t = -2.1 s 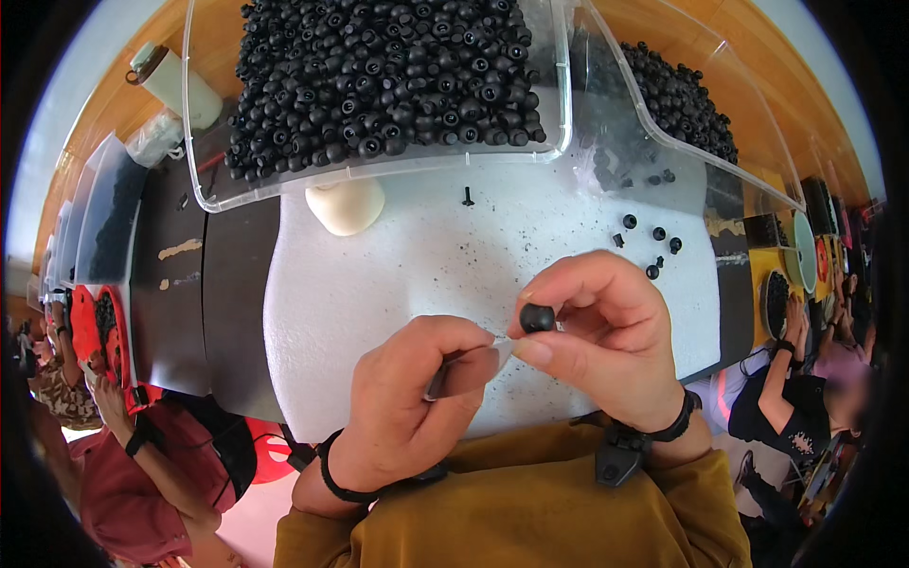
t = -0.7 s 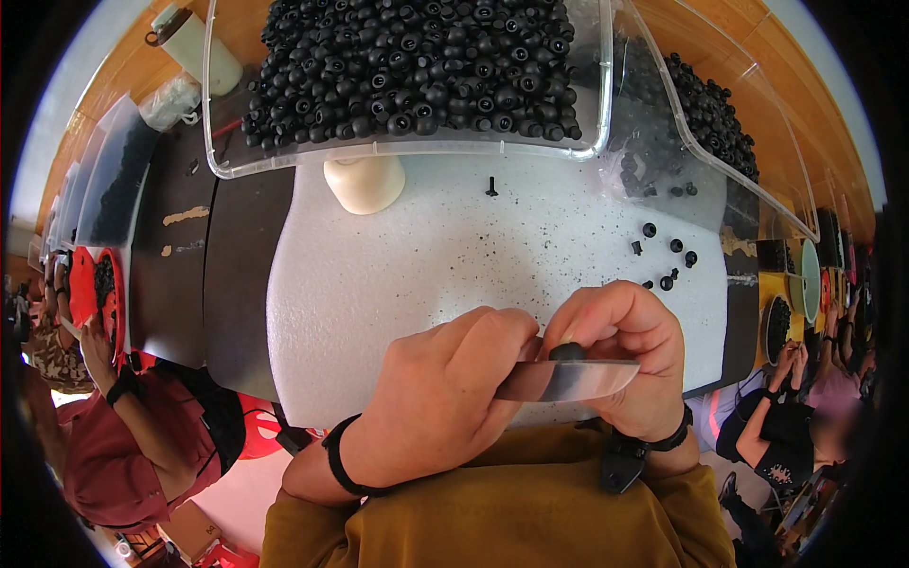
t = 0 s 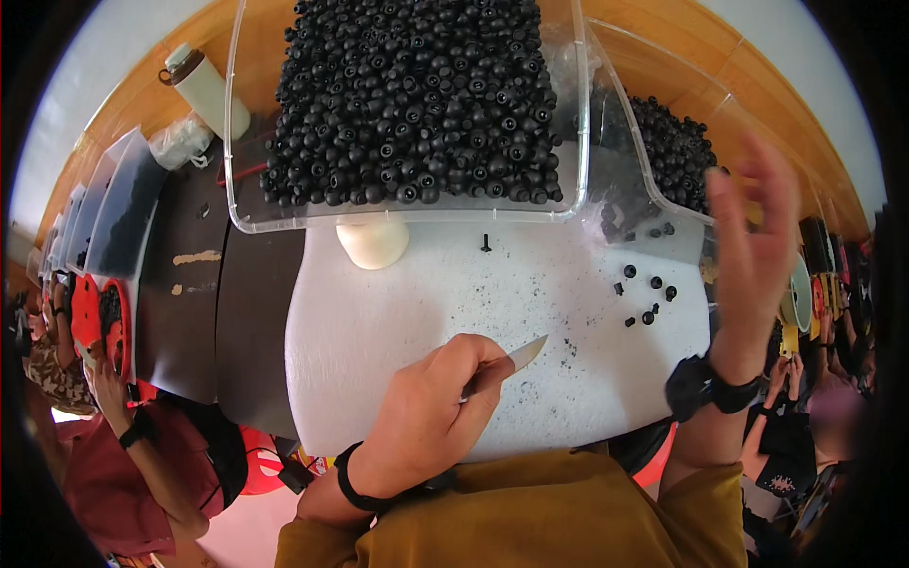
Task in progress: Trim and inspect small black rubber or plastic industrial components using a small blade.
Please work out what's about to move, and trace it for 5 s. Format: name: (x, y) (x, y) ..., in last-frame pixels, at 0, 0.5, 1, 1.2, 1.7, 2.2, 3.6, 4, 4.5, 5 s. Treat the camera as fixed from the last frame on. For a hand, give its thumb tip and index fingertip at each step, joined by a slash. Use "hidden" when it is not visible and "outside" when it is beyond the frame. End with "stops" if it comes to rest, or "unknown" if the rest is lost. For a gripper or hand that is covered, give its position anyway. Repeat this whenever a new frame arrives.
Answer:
small steel knife: (508, 364) (436, 374) (451, 375) (450, 378) (468, 381) (469, 383) (524, 412) (527, 416) (493, 374) (451, 388)
black round rubber component: hidden hidden hidden hidden hidden hidden (533, 388) (535, 395) (711, 144) hidden
left hand: (498, 368)/(491, 361) (448, 374)/(447, 370) (467, 374)/(462, 367) (463, 377)/(458, 371) (471, 382)/(470, 374) (466, 389)/(465, 377) (499, 400)/(494, 382) (494, 395)/(496, 380) (475, 378)/(468, 374) (448, 391)/(440, 378)
right hand: (720, 176)/(741, 139) (492, 237)/(497, 221) (504, 218)/(515, 198) (499, 249)/(513, 231) (502, 169)/(500, 167) (522, 165)/(516, 152) (533, 414)/(539, 375) (537, 426)/(542, 388) (737, 168)/(758, 140) (420, 216)/(423, 196)

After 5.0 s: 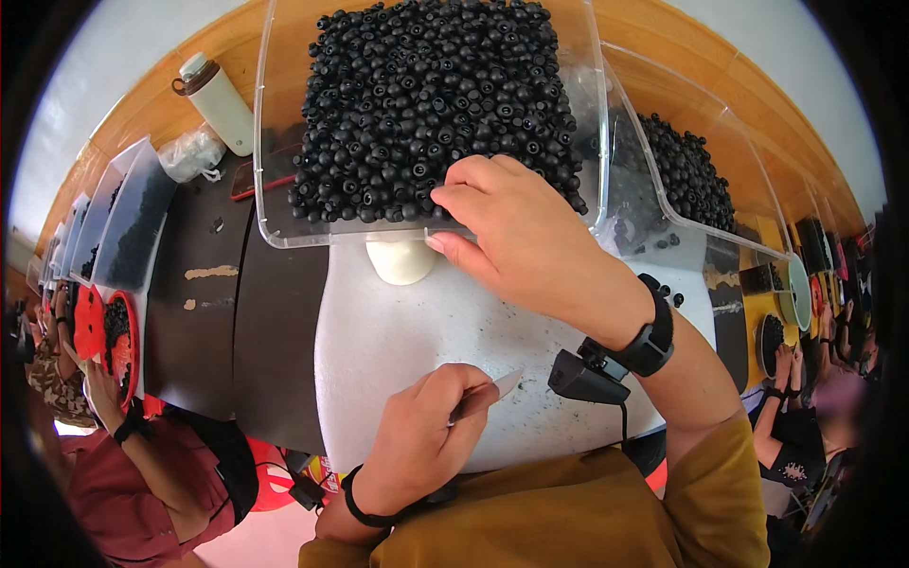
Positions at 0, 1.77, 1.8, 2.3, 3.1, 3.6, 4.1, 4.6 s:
small steel knife: (486, 396) (544, 394) (544, 394) (546, 395) (490, 366) (505, 370) (471, 375) (466, 386)
black round rubber component: hidden (543, 369) (542, 369) (544, 374) (554, 389) (567, 367) hidden hidden
left hand: (482, 400)/(476, 387) (519, 385)/(514, 367) (520, 386)/(514, 368) (523, 383)/(513, 369) (517, 391)/(518, 392) (530, 390)/(531, 384) (495, 391)/(497, 385) (489, 397)/(492, 388)
right hand: (456, 232)/(459, 213) (552, 392)/(544, 353) (552, 392)/(544, 353) (552, 396)/(543, 357) (559, 407)/(554, 378) (566, 389)/(567, 352) (652, 203)/(663, 159) (556, 259)/(563, 237)

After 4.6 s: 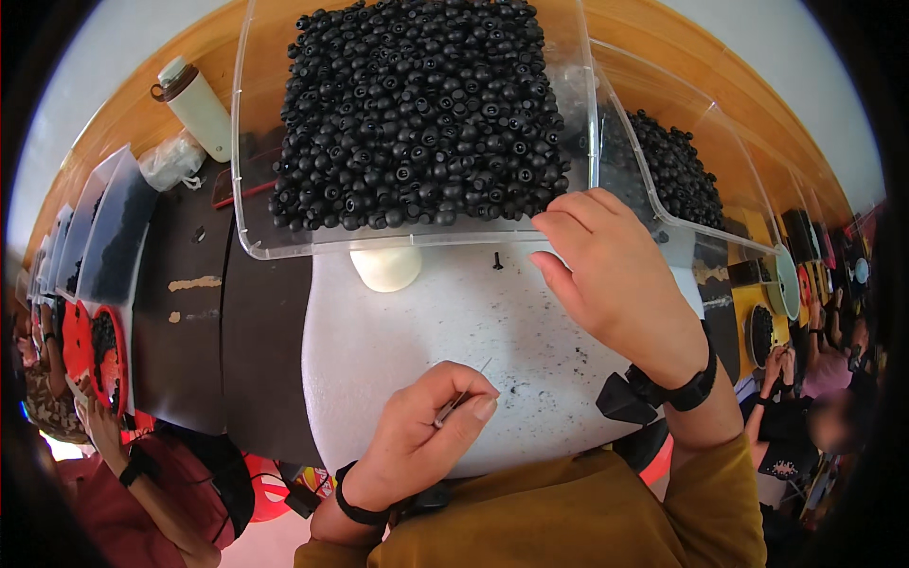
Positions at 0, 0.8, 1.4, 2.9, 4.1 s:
small steel knife: (460, 395) (476, 403) (477, 400) (432, 377) (536, 422)
black round rubber component: hidden hidden (488, 223) (517, 393) (548, 390)
left hand: (484, 406)/(486, 397) (501, 405)/(502, 402) (498, 405)/(498, 401) (489, 402)/(492, 382) (520, 408)/(511, 394)
right hand: (548, 264)/(555, 241) (499, 247)/(504, 225) (487, 239)/(494, 218) (539, 417)/(521, 376) (552, 410)/(550, 374)

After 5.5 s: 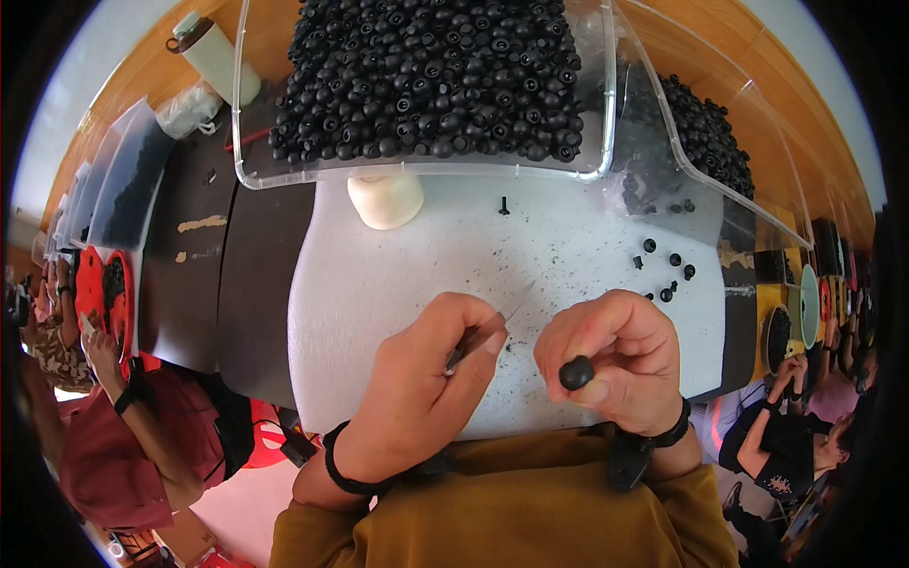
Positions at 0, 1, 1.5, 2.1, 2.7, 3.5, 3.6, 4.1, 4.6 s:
small steel knife: (489, 329) (456, 354) (439, 355) (424, 340) (442, 362) (539, 379) (541, 378) (480, 302) (484, 331)
black round rubber component: hidden hidden (503, 199) (510, 347) (539, 331) (554, 350) (556, 351) (560, 438) (737, 209)
left hand: (488, 338)/(486, 328) (466, 360)/(465, 351) (455, 359)/(458, 349) (474, 349)/(472, 338) (487, 353)/(482, 341) (523, 367)/(515, 342) (522, 368)/(519, 342) (473, 322)/(467, 300) (484, 342)/(482, 330)
right hand: (582, 392)/(579, 354) (509, 125)/(509, 120) (517, 219)/(515, 191) (510, 377)/(485, 326) (533, 360)/(534, 319) (549, 381)/(557, 338) (548, 382)/(560, 342) (553, 461)/(569, 421) (723, 231)/(741, 199)

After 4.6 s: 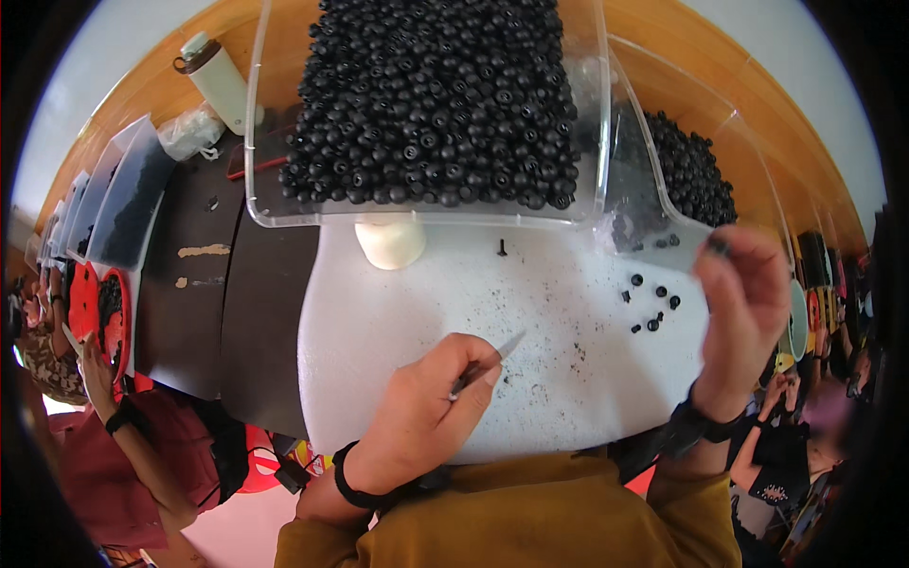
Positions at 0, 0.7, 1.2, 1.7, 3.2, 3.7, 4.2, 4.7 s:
small steel knife: (487, 364) (465, 386) (436, 389) (441, 388) (543, 411) (489, 377) (509, 390) (480, 390)
black round rubber component: hidden hidden (460, 279) (510, 367) (549, 388) (559, 407) (543, 402) (682, 321)
left hand: (488, 374)/(485, 363) (477, 388)/(474, 377) (460, 384)/(456, 372) (479, 375)/(476, 357) (520, 402)/(513, 379) (490, 371)/(493, 362) (525, 411)/(519, 407) (505, 397)/(508, 402)
right hand: (705, 267)/(721, 237) (457, 225)/(456, 190) (471, 304)/(460, 270) (515, 390)/(502, 350) (547, 413)/(553, 378) (551, 423)/(563, 387) (547, 419)/(550, 391) (654, 360)/(690, 307)

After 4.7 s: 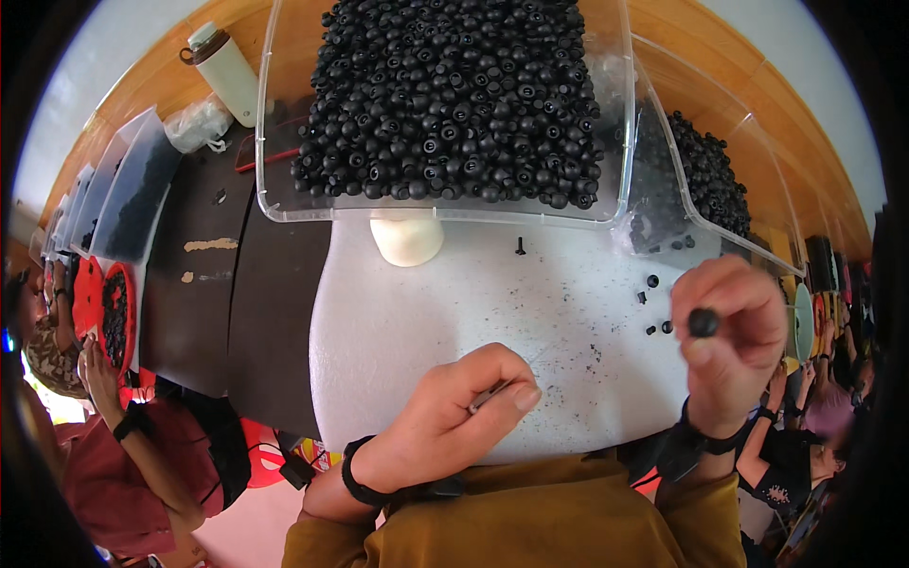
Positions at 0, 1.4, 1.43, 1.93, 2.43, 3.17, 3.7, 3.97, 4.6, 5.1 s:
small steel knife: (497, 389) (503, 386) (504, 389) (509, 401) (470, 368) (464, 379) (471, 369) (484, 373) (538, 399) (563, 403)
black round rubber component: (703, 322) (575, 414) (575, 414) (561, 410) (742, 173) hidden hidden hidden hidden hidden
black round rubber component: hidden hidden hidden hidden hidden hidden (539, 379) (544, 380) (583, 362) (577, 379)
left hand: (523, 396)/(525, 402) (523, 399)/(518, 392) (527, 403)/(521, 398) (538, 413)/(534, 418) (497, 384)/(503, 391) (490, 390)/(496, 392) (502, 382)/(504, 378) (519, 384)/(518, 379) (532, 387)/(529, 378) (539, 395)/(534, 382)
right hand: (675, 361)/(712, 309) (563, 433)/(582, 409) (562, 433)/(580, 409) (555, 426)/(571, 402) (731, 203)/(753, 175) (579, 180)/(577, 172) (539, 399)/(529, 366) (552, 400)/(537, 362) (568, 396)/(573, 353) (574, 404)/(589, 372)

